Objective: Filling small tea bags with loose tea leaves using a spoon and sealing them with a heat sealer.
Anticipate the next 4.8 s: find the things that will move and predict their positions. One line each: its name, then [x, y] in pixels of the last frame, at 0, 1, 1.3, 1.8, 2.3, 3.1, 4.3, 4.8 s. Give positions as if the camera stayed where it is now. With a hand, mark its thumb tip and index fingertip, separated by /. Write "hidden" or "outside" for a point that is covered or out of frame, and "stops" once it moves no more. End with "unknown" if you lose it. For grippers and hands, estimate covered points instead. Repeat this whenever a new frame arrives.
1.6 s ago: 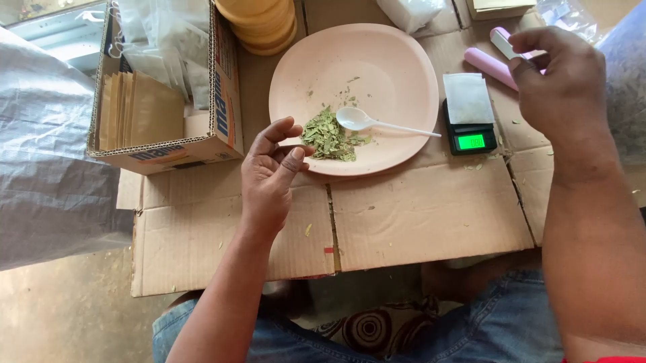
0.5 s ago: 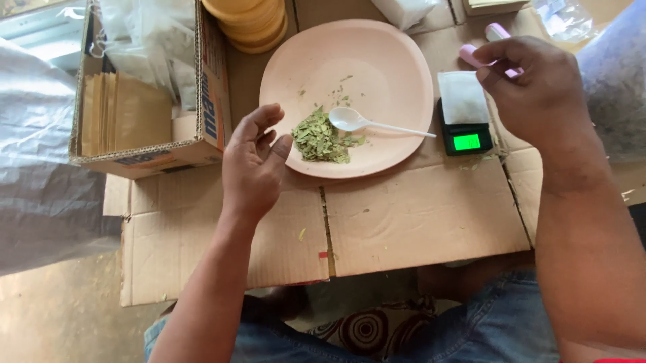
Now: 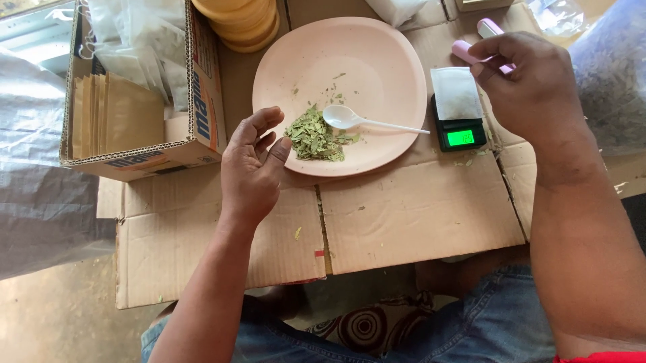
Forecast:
white tea bag: [455, 93] [455, 93] [455, 93] [455, 93] [455, 93] [403, 102] [304, 138] [290, 134]
white plastic spoon: [369, 122] [369, 122] [369, 122] [369, 122] [369, 122] [369, 122] [368, 122] [396, 105]
left hand: [286, 140]/[277, 113] [290, 142]/[282, 116] [290, 142]/[282, 116] [290, 143]/[281, 117] [290, 144]/[283, 116] [336, 156]/[323, 119] [290, 130]/[293, 137] [273, 126]/[278, 135]
right hand: [463, 58]/[472, 56] [478, 67]/[478, 59] [477, 72]/[471, 62] [469, 71]/[464, 64] [467, 67]/[458, 57] [421, 73]/[429, 56] [379, 136]/[376, 117] [416, 89]/[405, 96]

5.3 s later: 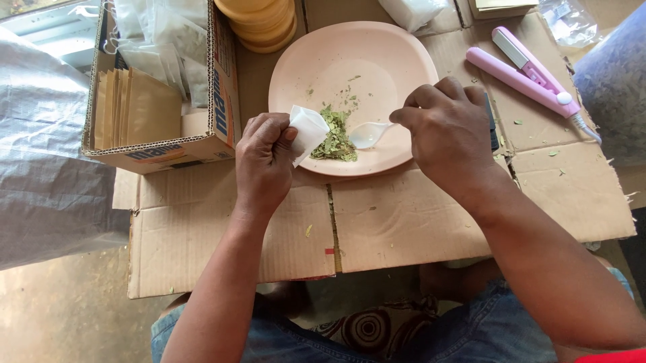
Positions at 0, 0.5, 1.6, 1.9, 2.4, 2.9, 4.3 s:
white tea bag: [307, 132] [308, 133] [324, 143] [320, 137] [318, 132] [349, 146] [476, 96]
white plastic spoon: [390, 125] [386, 127] [381, 110] [393, 93] [374, 135] hidden [374, 136]
left hand: [291, 126]/[295, 134] [293, 127]/[297, 134] [310, 134]/[316, 133] [304, 132]/[311, 133] [303, 127]/[314, 127] [334, 142]/[342, 133] [323, 143]/[321, 123]
right hand: [411, 115]/[398, 121] [406, 119]/[393, 124] [410, 109]/[388, 102] [420, 91]/[404, 83] [381, 144]/[380, 128] [366, 138]/[363, 133] [498, 71]/[486, 54]

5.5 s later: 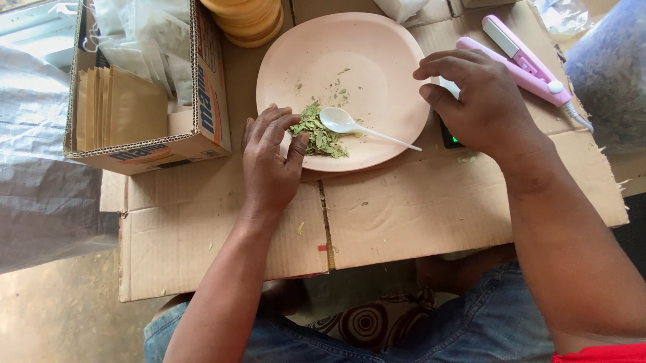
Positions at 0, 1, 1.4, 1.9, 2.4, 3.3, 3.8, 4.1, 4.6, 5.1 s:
white tea bag: [450, 87] [450, 87] [450, 87] [450, 87] [462, 91] [376, 110] [329, 133] [330, 136] [297, 128] [296, 131]
white plastic spoon: [364, 130] [364, 130] [364, 130] [364, 130] [364, 130] [364, 130] [364, 130] [364, 130] [366, 121] [390, 108]
left hand: [304, 135]/[300, 121] [306, 135]/[302, 123] [307, 136]/[302, 122] [307, 136]/[303, 123] [307, 136]/[303, 122] [343, 144]/[323, 102] [339, 142]/[323, 125] [327, 139]/[314, 130] [295, 125]/[287, 120] [290, 130]/[284, 122]
right hand: [426, 88]/[417, 73] [497, 46]/[492, 30] [495, 46]/[493, 32] [479, 57]/[464, 51] [470, 64]/[461, 62] [398, 74]/[389, 57] [345, 119]/[340, 104] [360, 103]/[354, 90] [382, 122]/[379, 117] [409, 96]/[394, 100]

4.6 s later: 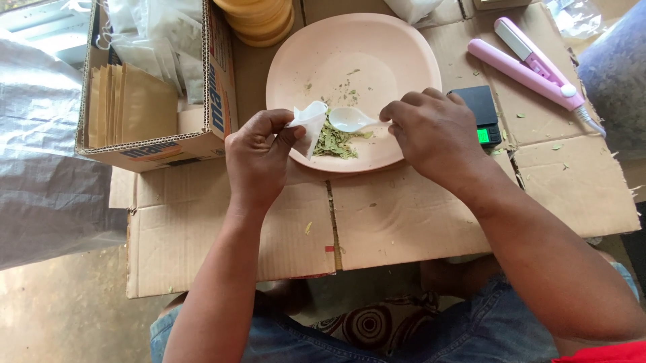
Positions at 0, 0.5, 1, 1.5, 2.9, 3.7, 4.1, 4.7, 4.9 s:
white tea bag: [309, 128] [308, 130] [306, 130] [307, 132] [307, 132] [311, 136] [315, 141] [320, 139] [318, 135]
white plastic spoon: [376, 122] [400, 109] [385, 115] [383, 121] [388, 111] [386, 98] [378, 97] [366, 104] [365, 102]
left hand: [305, 125]/[297, 120] [300, 130]/[294, 121] [296, 128]/[291, 117] [299, 127]/[296, 119] [300, 133]/[294, 118] [301, 131]/[299, 121] [306, 134]/[306, 123] stops
right hand: [392, 123]/[389, 118] [420, 98]/[404, 101] [402, 108]/[388, 108] [395, 114]/[388, 116] [401, 105]/[389, 105] [408, 97]/[392, 90] [397, 96]/[384, 88] [375, 85]/[370, 94] [376, 81]/[369, 93]

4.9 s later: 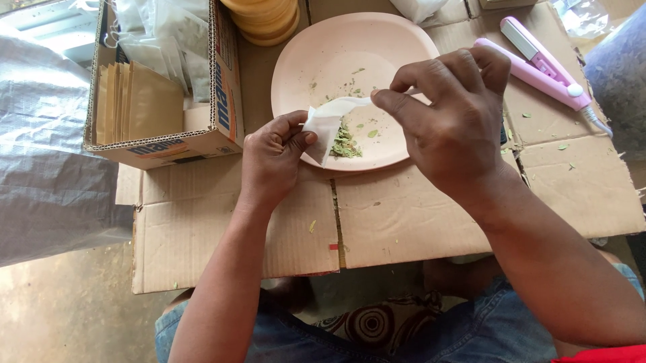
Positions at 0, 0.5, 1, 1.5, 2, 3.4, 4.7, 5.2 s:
white tea bag: [322, 134] [309, 124] [343, 142] [387, 101] [486, 78] [481, 89] stops
white plastic spoon: [369, 100] [383, 116] [384, 120] stops
left hand: [313, 133]/[309, 116] [304, 120]/[300, 106] [335, 142]/[331, 122] [335, 147]/[328, 117] [303, 127]/[298, 109] [290, 121]/[287, 110] stops
right hand: [380, 79]/[374, 92] [398, 112]/[396, 112] [357, 121]/[353, 119] [418, 81]/[416, 71] [516, 53]/[510, 44] [548, 46]/[542, 39] [532, 53]/[526, 51] [513, 66]/[513, 60]

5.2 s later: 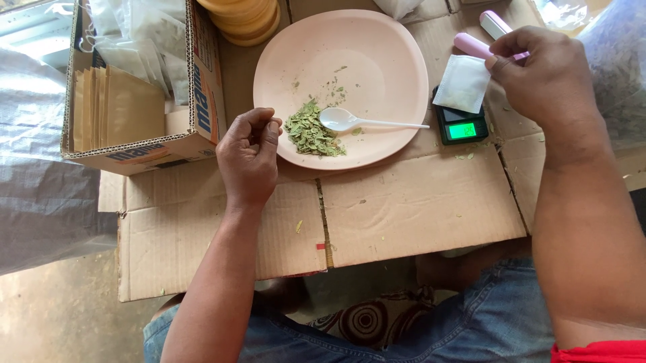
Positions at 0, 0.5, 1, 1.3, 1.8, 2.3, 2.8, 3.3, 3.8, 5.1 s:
white tea bag: [462, 84] [467, 78] [461, 84] [461, 84] [461, 84] [460, 63] [356, 146] [311, 131] [288, 129] [296, 135]
pink heat sealer: [495, 44] [495, 44] [495, 44] [495, 44] [495, 44] [495, 44] [495, 44] [495, 44] [495, 44] [479, 43]
left hand: [274, 123]/[272, 113] [276, 123]/[273, 113] [276, 123]/[274, 113] [276, 123]/[274, 112] [275, 124]/[274, 114] [277, 119]/[274, 106] [345, 143]/[338, 120] [297, 130]/[291, 117] [266, 120]/[266, 111] [285, 126]/[277, 108]
right hand: [492, 60]/[493, 54] [494, 58]/[490, 42] [494, 53]/[494, 44] [494, 57]/[491, 49] [479, 58]/[483, 49] [482, 44]/[487, 24] [371, 127]/[369, 110] [384, 127]/[381, 107] [383, 128]/[379, 122] [482, 69]/[501, 10]

